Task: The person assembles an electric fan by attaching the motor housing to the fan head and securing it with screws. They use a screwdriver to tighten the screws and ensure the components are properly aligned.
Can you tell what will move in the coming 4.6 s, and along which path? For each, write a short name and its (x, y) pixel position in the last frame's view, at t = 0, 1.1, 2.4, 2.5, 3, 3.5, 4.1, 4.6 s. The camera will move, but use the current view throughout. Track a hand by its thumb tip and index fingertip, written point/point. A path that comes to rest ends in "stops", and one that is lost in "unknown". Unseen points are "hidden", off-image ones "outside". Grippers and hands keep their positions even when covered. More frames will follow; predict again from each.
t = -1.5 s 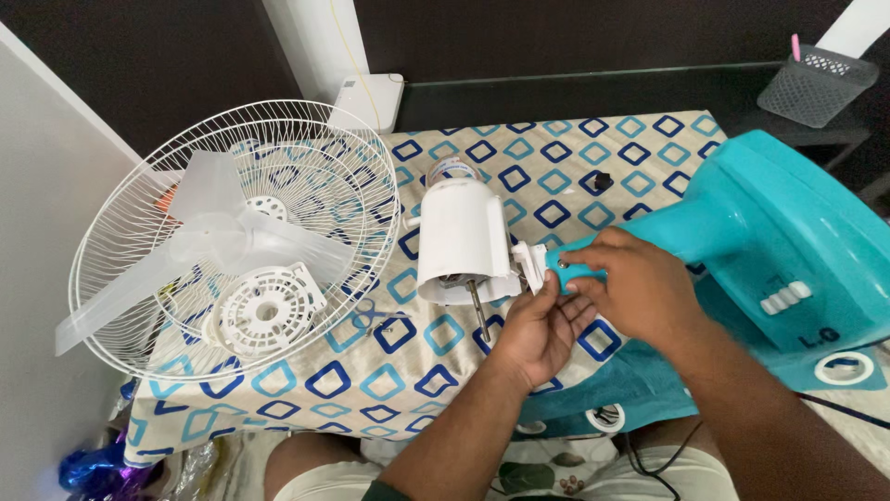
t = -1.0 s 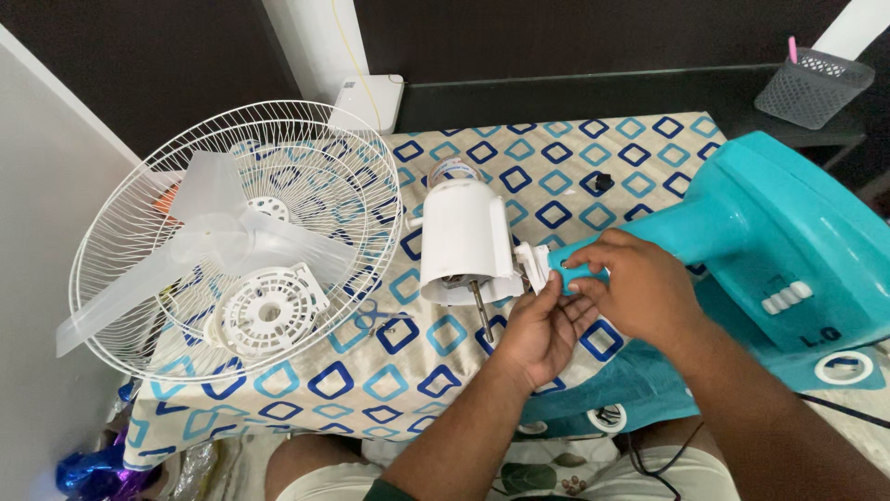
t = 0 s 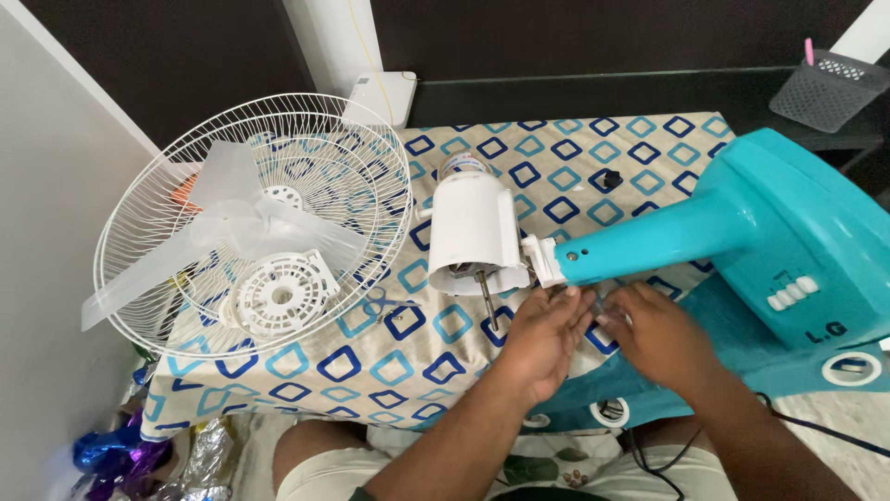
small metal scissors: (385, 305) (385, 305) (334, 337) (334, 340) (326, 356) (463, 369) (591, 294) (594, 277)
left hand: (573, 288)/(582, 276) (363, 347)/(356, 326) (346, 346)/(337, 356) (348, 349)/(336, 358) (323, 376)/(318, 376) (434, 369)/(434, 371) (561, 330)/(553, 330) (583, 305)/(574, 309)
right hand: (600, 321)/(611, 305) (527, 376)/(524, 346) (519, 378)/(519, 345) (520, 378)/(519, 346) (523, 380)/(520, 345) (541, 373)/(530, 332) (637, 292)/(639, 281) (616, 298)/(625, 266)

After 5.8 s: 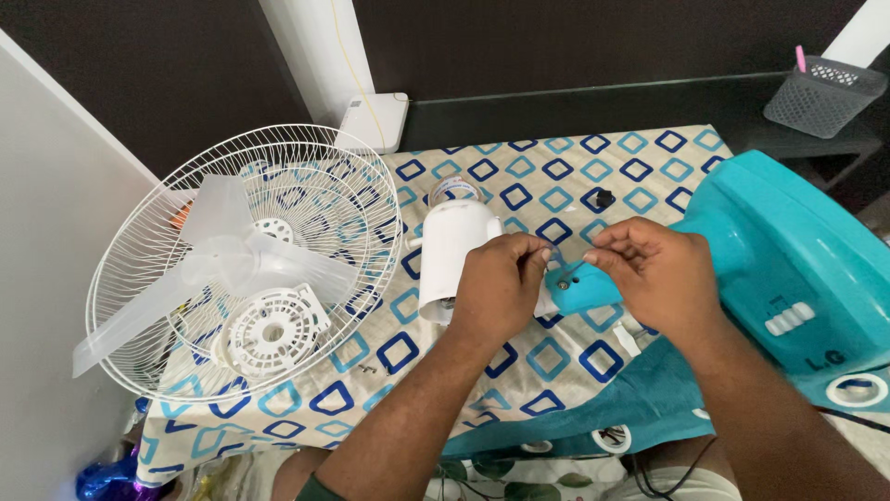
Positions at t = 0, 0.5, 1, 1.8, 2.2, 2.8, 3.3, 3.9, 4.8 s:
left hand: (546, 252)/(545, 253) (560, 250)/(559, 248) (554, 251)/(552, 252) (560, 248)/(560, 241) (547, 248)/(550, 242) (540, 250)/(553, 235) (549, 254)/(553, 248) (552, 259)/(549, 255) (548, 266)/(568, 252)
right hand: (589, 255)/(596, 244) (603, 259)/(608, 248) (597, 259)/(599, 245) (596, 258)/(595, 244) (582, 255)/(583, 243) (584, 252)/(582, 245) (573, 270)/(572, 265) (573, 291)/(562, 253) (564, 273)/(567, 237)

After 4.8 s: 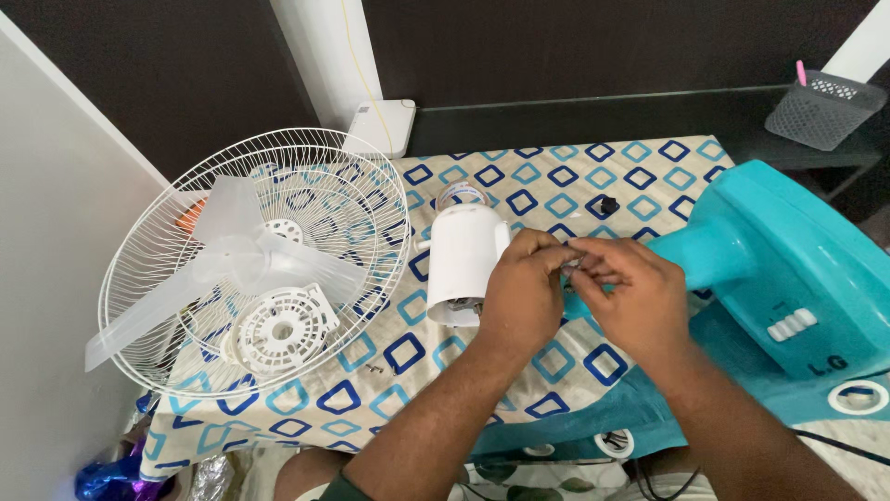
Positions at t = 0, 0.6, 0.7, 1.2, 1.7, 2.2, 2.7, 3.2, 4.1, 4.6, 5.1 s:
small metal scissors: (572, 266) (590, 266) (587, 265) (593, 262) (582, 263) (587, 256) (578, 258) (570, 266) (589, 259) (571, 264) (586, 260)
left hand: (556, 266)/(576, 253) (579, 352)/(568, 332) (574, 345)/(570, 325) (546, 293)/(558, 319) stops
right hand: (572, 273)/(575, 238) (591, 257)/(590, 242) (592, 257)/(594, 242) (583, 264)/(593, 240) (572, 273)/(578, 244) (584, 268)/(579, 241) (572, 282)/(568, 247) (559, 266)/(575, 249) (586, 274)/(583, 246) (566, 270)/(576, 250) (590, 263)/(593, 237)

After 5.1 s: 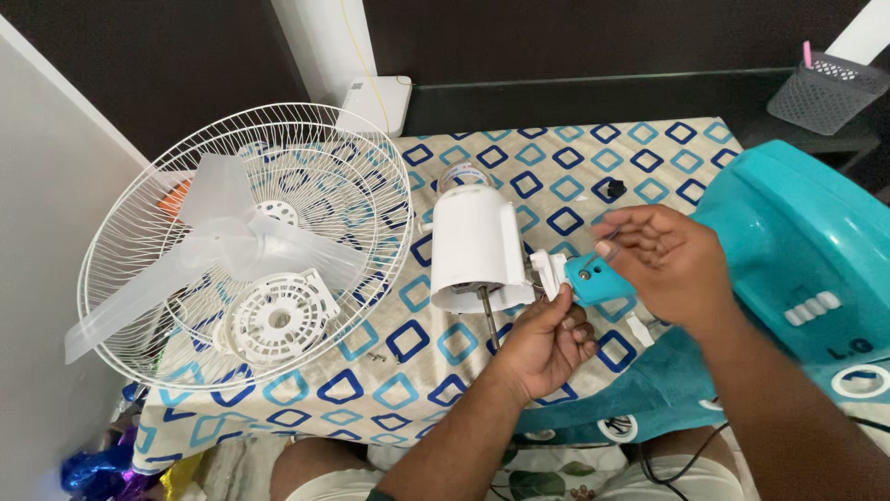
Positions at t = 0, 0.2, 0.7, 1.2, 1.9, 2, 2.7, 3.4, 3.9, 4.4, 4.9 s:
right hand: (606, 250)/(610, 222) (606, 261)/(595, 227) (590, 271)/(584, 238) (604, 248)/(605, 220) (607, 264)/(582, 234) (606, 263)/(580, 231) (599, 247)/(618, 230) (615, 264)/(594, 227) (585, 272)/(574, 239) (612, 237)/(620, 217) (616, 258)/(596, 228)

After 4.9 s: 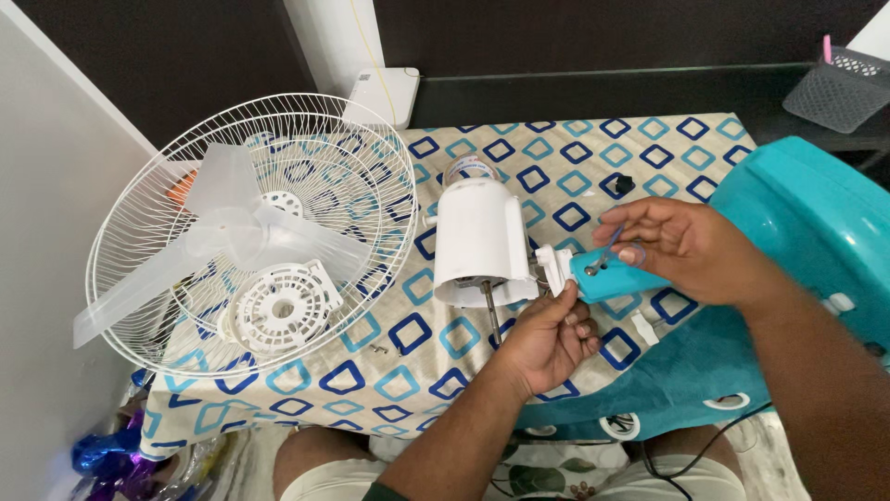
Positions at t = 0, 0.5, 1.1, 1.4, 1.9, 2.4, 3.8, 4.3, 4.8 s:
right hand: (624, 254)/(604, 224) (594, 259)/(596, 232) (634, 239)/(639, 207) (616, 254)/(597, 222) (604, 264)/(581, 230) (632, 240)/(648, 219) (621, 257)/(603, 226) (609, 271)/(584, 234) (609, 250)/(631, 230)

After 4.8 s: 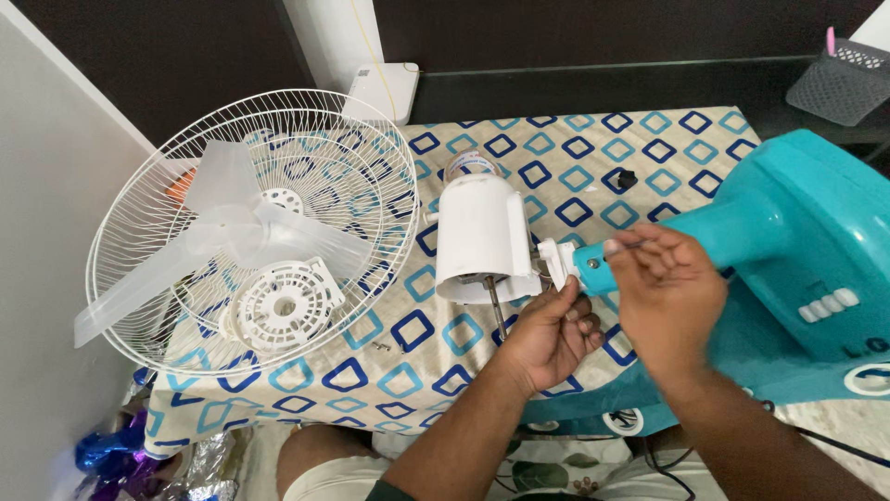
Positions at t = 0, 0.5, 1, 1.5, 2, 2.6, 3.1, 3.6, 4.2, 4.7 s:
right hand: (613, 248)/(636, 227) (624, 254)/(609, 223) (619, 255)/(597, 220) (616, 249)/(591, 218) (603, 256)/(588, 225) (631, 234)/(641, 209) (622, 257)/(602, 219) (606, 249)/(609, 219) (625, 251)/(617, 216) (628, 254)/(605, 217)

